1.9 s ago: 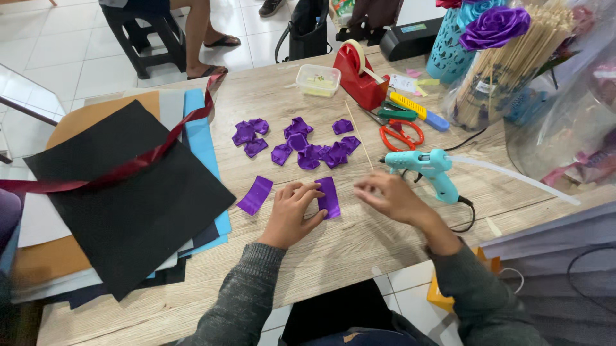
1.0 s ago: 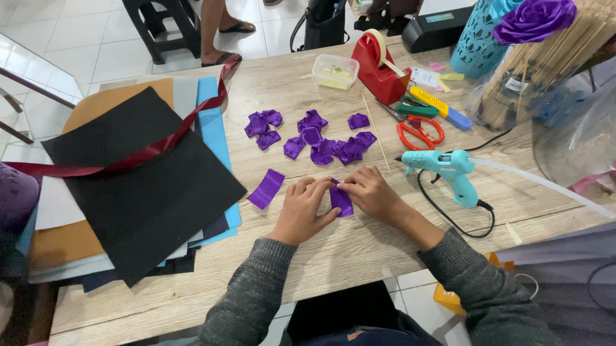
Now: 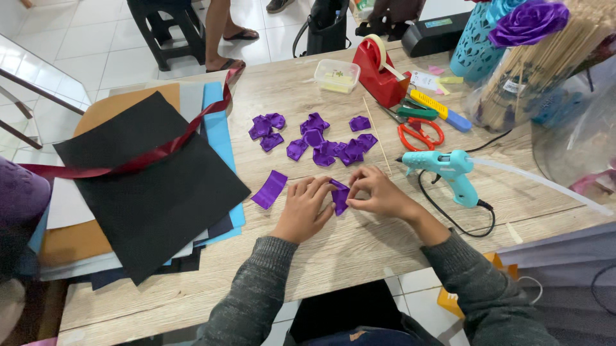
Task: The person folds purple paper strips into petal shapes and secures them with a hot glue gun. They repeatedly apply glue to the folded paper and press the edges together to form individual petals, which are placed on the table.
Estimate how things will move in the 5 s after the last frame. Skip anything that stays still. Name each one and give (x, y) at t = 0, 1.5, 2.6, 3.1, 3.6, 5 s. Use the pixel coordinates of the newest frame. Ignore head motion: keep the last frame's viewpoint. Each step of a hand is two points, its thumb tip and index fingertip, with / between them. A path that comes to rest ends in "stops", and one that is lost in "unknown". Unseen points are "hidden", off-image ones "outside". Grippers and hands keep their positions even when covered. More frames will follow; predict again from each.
turquoise hot glue gun: (448, 165) (448, 165) (388, 181) (384, 180) (387, 180) (385, 189)
right hand: (347, 205)/(351, 201) (354, 188)/(346, 181) (382, 201)/(393, 193) (374, 198)/(390, 194) (379, 198)/(393, 193) (382, 207)/(386, 200)

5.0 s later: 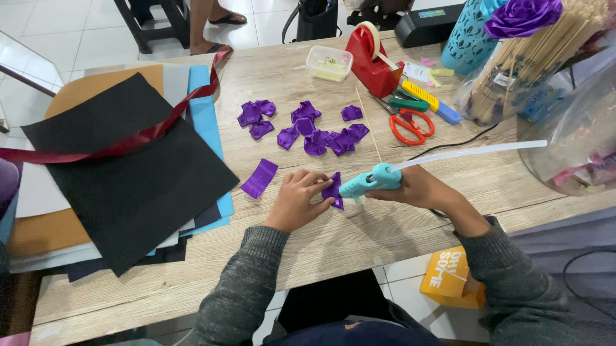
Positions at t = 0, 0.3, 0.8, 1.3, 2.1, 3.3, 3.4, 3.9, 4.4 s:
turquoise hot glue gun: (377, 180) (386, 174) (436, 156) stops
left hand: (332, 199)/(332, 184) (332, 199)/(332, 184) (331, 200)/(331, 183) (331, 201)/(331, 184) (330, 199)/(328, 185) (332, 200)/(331, 182) (332, 200)/(331, 182) (333, 199)/(331, 181) (330, 200)/(326, 167)
right hand: (374, 199)/(377, 191) (380, 193)/(386, 190) (418, 175)/(429, 165) (337, 177)/(333, 170) (337, 183)/(337, 184) (336, 210)/(336, 205) (335, 204)/(337, 202) (334, 199)/(335, 181) (337, 185)/(335, 180)

